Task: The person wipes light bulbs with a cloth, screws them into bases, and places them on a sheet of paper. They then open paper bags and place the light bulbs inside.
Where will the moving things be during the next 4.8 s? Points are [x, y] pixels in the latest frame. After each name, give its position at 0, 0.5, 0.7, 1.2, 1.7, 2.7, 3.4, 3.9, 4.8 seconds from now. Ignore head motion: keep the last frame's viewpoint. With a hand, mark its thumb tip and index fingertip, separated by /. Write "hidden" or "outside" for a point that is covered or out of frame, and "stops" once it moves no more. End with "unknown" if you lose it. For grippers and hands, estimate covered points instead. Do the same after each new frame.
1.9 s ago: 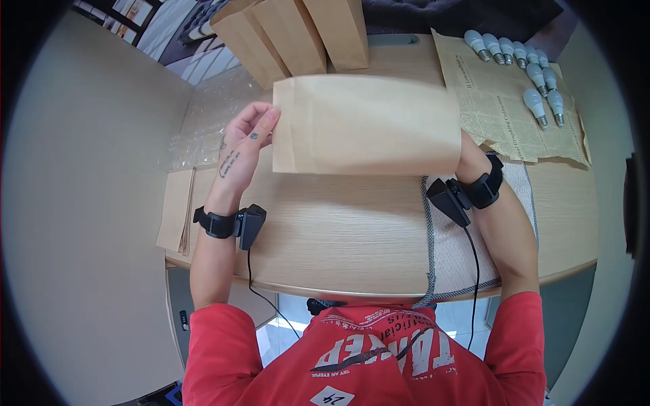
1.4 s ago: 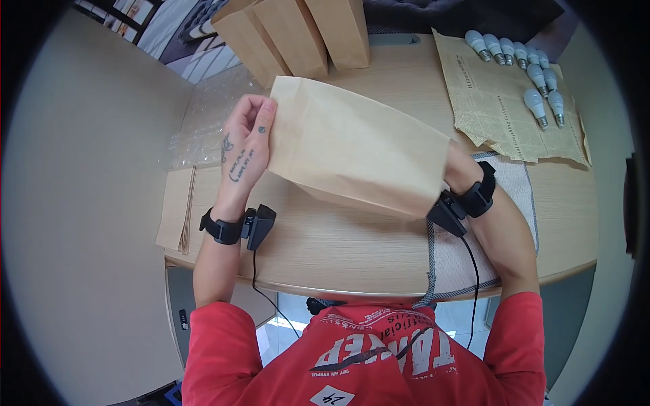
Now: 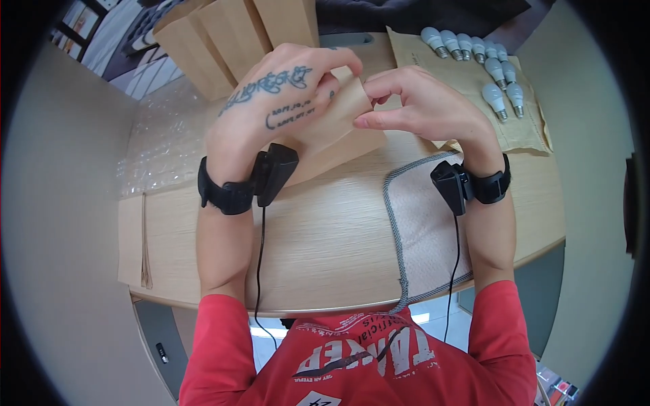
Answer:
brown paper bag: [327, 132] [319, 146] [320, 143] [320, 141] [310, 141] stops
white light bulb: [494, 99] [494, 99] [494, 99] [494, 94] [494, 89] [388, 81] hidden hidden hidden
left hand: [320, 78]/[354, 64] [335, 87]/[358, 81] [332, 80]/[342, 77] [322, 74]/[329, 70] [315, 68]/[320, 68] [320, 69]/[322, 67] [317, 63]/[318, 60] stops
right hand: [361, 122]/[381, 112] [369, 130]/[373, 123] [377, 127]/[374, 118] [455, 69]/[457, 55] [483, 93]/[487, 74] [397, 98]/[390, 63] [398, 92]/[373, 52] [498, 83]/[528, 79] [504, 98]/[518, 90]

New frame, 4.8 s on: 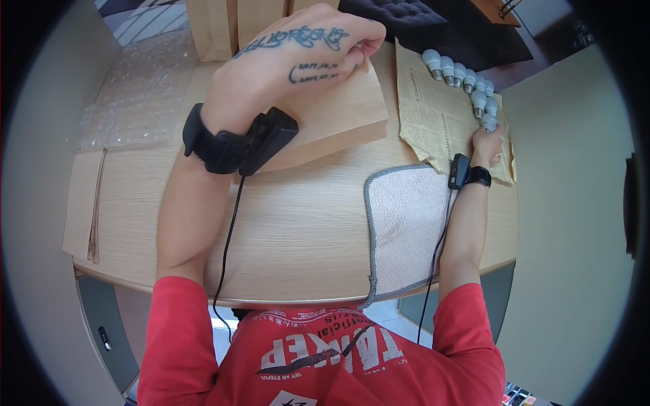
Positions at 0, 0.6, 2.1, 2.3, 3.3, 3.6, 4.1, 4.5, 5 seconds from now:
white light bulb: [489, 123] [466, 73] hidden hidden hidden hidden hidden hidden hidden
white light bulb: [478, 101] [478, 101] [478, 101] [477, 100] [470, 99] [464, 95] [442, 84] hidden hidden
right hand: [483, 128]/[497, 125] [482, 67]/[479, 64] [484, 76]/[489, 71] [469, 95]/[481, 91] [461, 103]/[469, 104] [467, 94]/[475, 98] [455, 65]/[454, 65] [414, 86]/[402, 41] [391, 90]/[391, 83]

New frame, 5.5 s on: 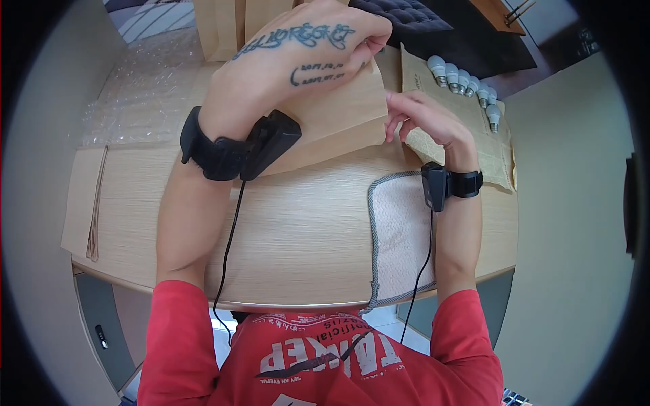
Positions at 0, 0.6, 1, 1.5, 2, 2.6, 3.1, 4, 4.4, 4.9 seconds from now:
brown paper bag: [323, 120] [338, 106] [367, 83] [335, 81] [314, 77] [278, 72] [262, 81] [248, 71] [230, 62] [226, 61]
left hand: [360, 45]/[361, 44] [362, 21]/[366, 24] outside outside [260, 66]/[290, 66] [251, 107]/[249, 80] [290, 141]/[247, 90] [283, 145]/[239, 92] [266, 130]/[199, 89] [239, 118]/[179, 85]
right hand: [379, 98]/[382, 124] [383, 104]/[382, 117] [434, 51]/[408, 67] [404, 73]/[393, 71] [341, 122]/[341, 116] [328, 125]/[323, 74] [305, 151]/[302, 95] [311, 152]/[293, 98] [303, 167]/[270, 125] [305, 167]/[276, 127]

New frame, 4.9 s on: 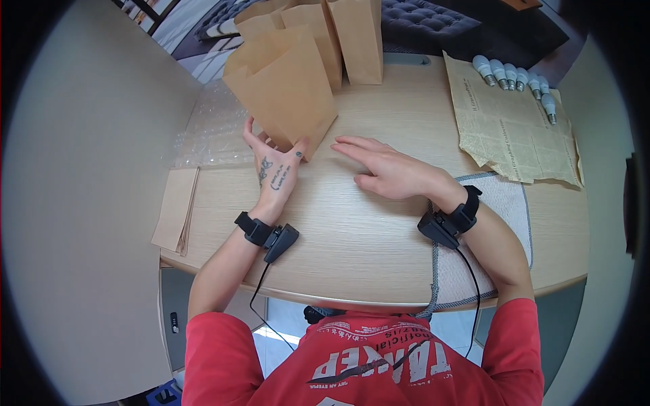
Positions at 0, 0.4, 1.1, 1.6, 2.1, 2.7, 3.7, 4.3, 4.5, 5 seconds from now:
brown paper bag: [286, 96] [275, 101] [267, 84] [262, 82] [256, 85] stops
brown paper bag: [175, 208] [175, 208] [175, 208] [175, 208] [175, 208] [175, 208] [181, 203] [181, 202] [174, 204] [193, 205]
left hand: [306, 140]/[255, 117] [288, 152]/[230, 135] [316, 146]/[302, 117] [319, 129]/[297, 105] [321, 134]/[309, 118] [196, 186]/[186, 177] [184, 200]/[180, 201] [183, 196]/[181, 196] [173, 197]/[169, 197] [173, 216]/[169, 212]
right hand: [365, 176]/[338, 145] [364, 178]/[340, 146] [365, 180]/[344, 153] stops

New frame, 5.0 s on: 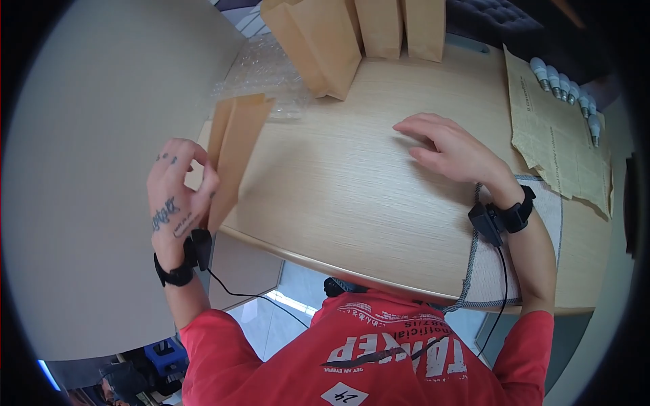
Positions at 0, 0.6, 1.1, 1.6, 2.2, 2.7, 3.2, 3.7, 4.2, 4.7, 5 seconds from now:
brown paper bag: [232, 154] [514, 120] [530, 131] [493, 142] [501, 116] [502, 88] [506, 107] [502, 97] [509, 94] [503, 91] [509, 97]
left hand: [203, 167]/[199, 162] [435, 107]/[443, 101] [484, 103]/[489, 99] [477, 95]/[477, 89] [437, 34]/[426, 33] [426, 43]/[427, 35] [438, 49]/[446, 45] [437, 41]/[441, 25] [417, 26]/[430, 14] [423, 24]/[432, 1] [440, 29]/[444, 10]
right hand: [418, 149]/[403, 129] [519, 126]/[515, 119] [510, 146]/[503, 130] [511, 146]/[499, 127] [516, 157]/[511, 116] [504, 134]/[501, 97] [542, 138]/[529, 120] [545, 132]/[530, 114] [549, 133]/[528, 111] [556, 134]/[534, 112] [558, 118]/[531, 94]

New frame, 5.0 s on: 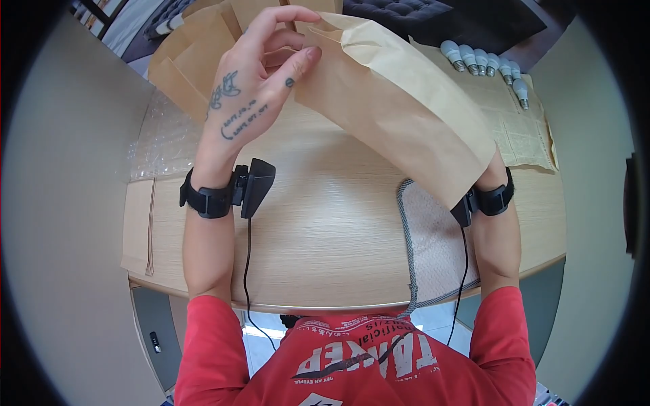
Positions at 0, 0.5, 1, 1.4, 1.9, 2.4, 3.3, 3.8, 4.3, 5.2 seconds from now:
brown paper bag: [402, 105] [409, 107] [404, 107] [381, 69] [344, 109] [335, 165] [314, 157] [322, 162] [320, 156] [325, 163]
left hand: [316, 50]/[320, 26] [318, 45]/[315, 40] [312, 39]/[309, 39] [264, 36]/[264, 43] [265, 60]/[259, 57] [328, 126]/[373, 97] [312, 87]/[323, 80] [320, 97]/[327, 94] [323, 102]/[330, 100] [334, 110]/[336, 109]
right hand: [472, 103]/[437, 86] [474, 101]/[436, 86] [486, 99]/[441, 86] [499, 70]/[442, 63] [392, 135]/[372, 98] [363, 187]/[343, 135] [363, 183]/[345, 164] [366, 192]/[355, 175] [435, 63]/[439, 58] [443, 79]/[459, 64]

